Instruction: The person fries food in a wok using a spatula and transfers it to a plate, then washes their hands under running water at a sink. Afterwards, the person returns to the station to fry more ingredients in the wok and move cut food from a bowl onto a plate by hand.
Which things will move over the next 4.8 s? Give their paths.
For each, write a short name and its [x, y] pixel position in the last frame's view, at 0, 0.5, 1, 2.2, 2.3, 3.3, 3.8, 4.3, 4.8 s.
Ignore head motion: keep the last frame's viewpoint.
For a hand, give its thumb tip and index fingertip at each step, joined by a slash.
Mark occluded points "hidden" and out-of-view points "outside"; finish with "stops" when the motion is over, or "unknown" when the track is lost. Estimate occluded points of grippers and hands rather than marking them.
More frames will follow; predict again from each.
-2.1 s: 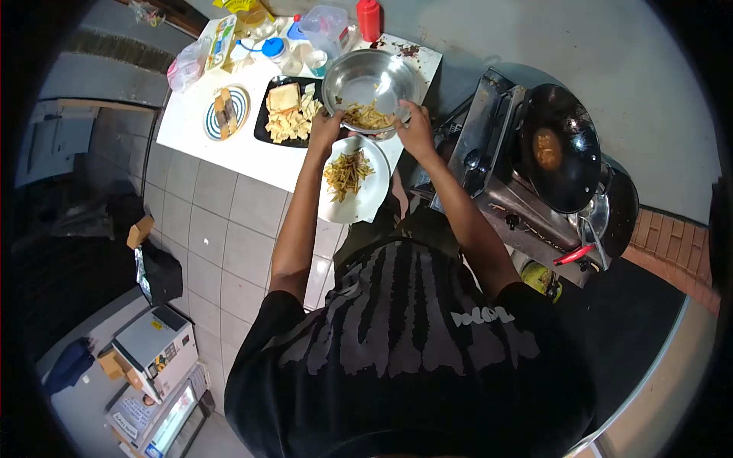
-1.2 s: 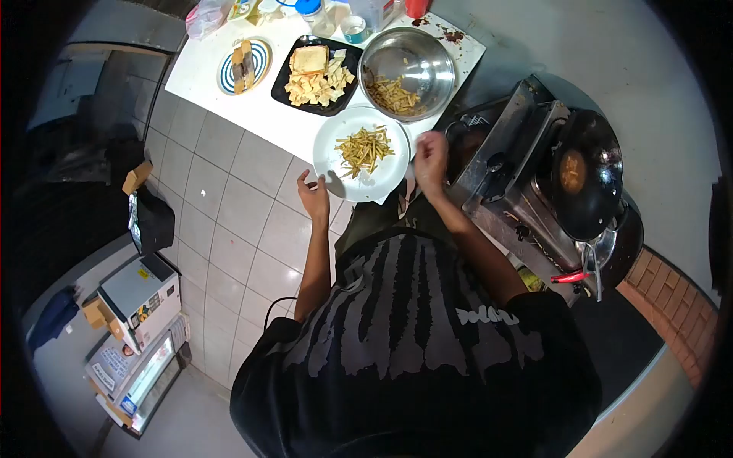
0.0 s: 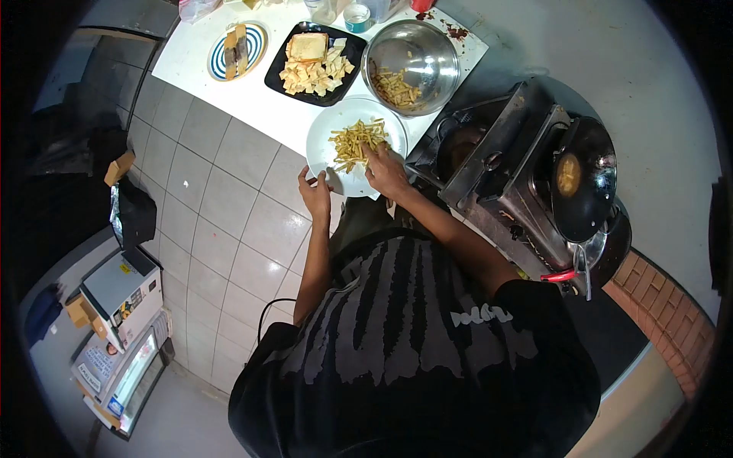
fried potato strip: hidden hidden hidden [347, 141] [350, 141] [355, 141] [297, 162] [337, 152] [325, 156]
left hand: [323, 169]/[309, 165] [323, 169]/[309, 165] [322, 169]/[309, 165] [343, 140]/[339, 136] [346, 138]/[342, 136] [345, 136]/[350, 139] [308, 162]/[302, 155] [343, 152]/[321, 159] [330, 154]/[305, 162]
right hand: [369, 166]/[363, 139] [372, 162]/[366, 137] [361, 146]/[359, 139] [356, 142]/[354, 137] [359, 143]/[357, 137] [376, 139]/[372, 126] [354, 151]/[349, 143] [356, 151]/[351, 145] [341, 160]/[332, 143]

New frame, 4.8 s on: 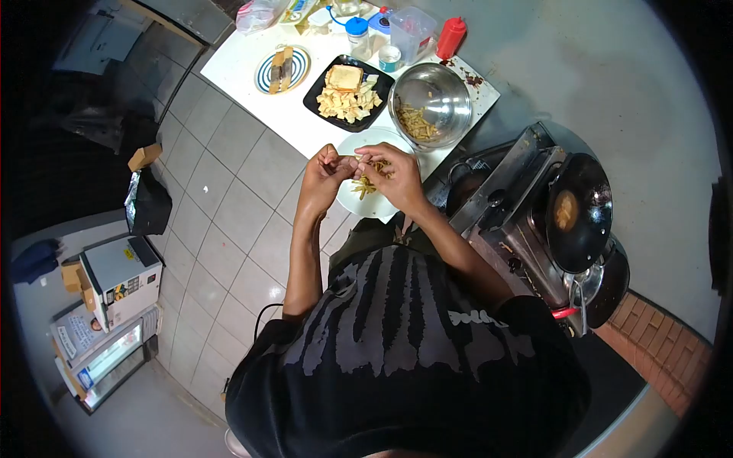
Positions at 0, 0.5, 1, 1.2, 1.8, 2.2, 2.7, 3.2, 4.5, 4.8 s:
fried potato strip: [350, 159] [348, 175] hidden hidden hidden hidden hidden hidden hidden hidden
left hand: [354, 160]/[333, 162] [353, 175]/[335, 174] outside outside/[515, 450] outside [450, 285]/[441, 282] [395, 261]/[393, 250] [376, 240]/[377, 228] [370, 231]/[370, 221] [369, 235]/[368, 223]
right hand: [364, 164]/[359, 149] [369, 179]/[366, 167] [453, 223]/[460, 205] [537, 406]/[549, 402] [545, 424]/[555, 412] [496, 266]/[497, 260] [379, 175]/[383, 170] [379, 176]/[382, 173] [388, 179]/[392, 178] [389, 177]/[394, 176]

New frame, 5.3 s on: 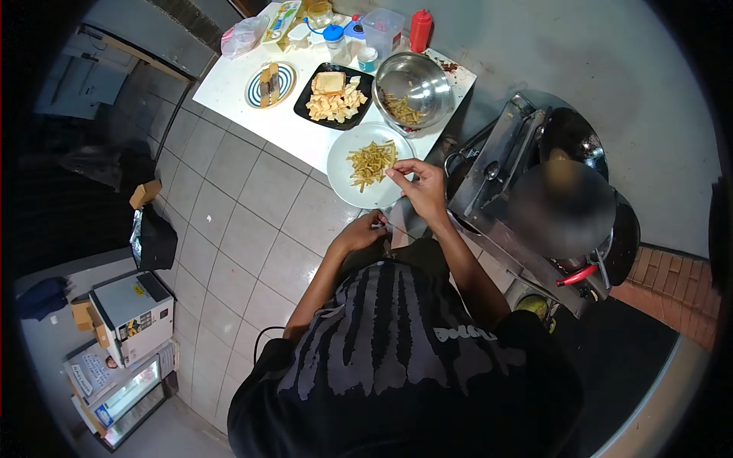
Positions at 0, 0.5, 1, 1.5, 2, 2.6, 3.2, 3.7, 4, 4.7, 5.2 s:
fried potato strip: [388, 167] outside hidden hidden hidden hidden hidden hidden hidden hidden hidden
fried potato strip: hidden hidden hidden hidden hidden hidden hidden [360, 160] [374, 142] hidden hidden
left hand: [389, 227]/[386, 218] [440, 270]/[435, 258] [481, 293]/[481, 284] [457, 285]/[467, 275] [454, 263]/[458, 254] [339, 165]/[340, 164] [330, 166]/[334, 167] [330, 166]/[335, 166] [340, 161]/[358, 160] [439, 166]/[446, 152] [479, 193]/[486, 189]
right hand: [391, 170]/[392, 166] [544, 438]/[547, 435] [511, 325]/[506, 323] [495, 298]/[500, 278] [487, 271]/[477, 275] [404, 186]/[403, 187] [363, 162]/[361, 161] [362, 158]/[362, 155] [380, 144]/[375, 141] [664, 388]/[653, 392] [557, 242]/[554, 238]

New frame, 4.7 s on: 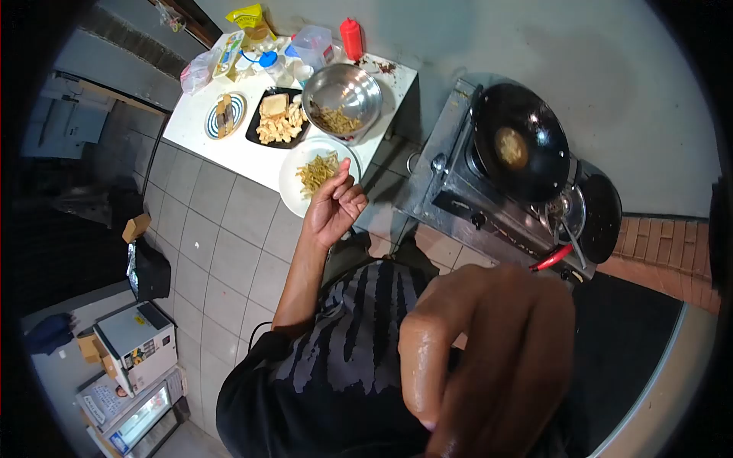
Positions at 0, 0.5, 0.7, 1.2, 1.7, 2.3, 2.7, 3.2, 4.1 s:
stainless steel mixing bowl: [341, 101] [341, 101] [341, 101] [341, 101] [343, 100] [346, 95] [351, 88] stops
left hand: [342, 172]/[347, 156] [393, 190]/[400, 184] [407, 186]/[418, 193] [385, 184]/[387, 176] [268, 153]/[296, 147] [238, 145]/[274, 132] [243, 147]/[274, 134] [246, 153]/[276, 142] unknown
right hand: outside [478, 227]/[472, 224] [480, 244]/[478, 253] [449, 193]/[439, 200] [354, 128]/[345, 137] [360, 114]/[358, 118] [370, 105]/[368, 110] [368, 100]/[371, 107] [375, 103]/[382, 108]

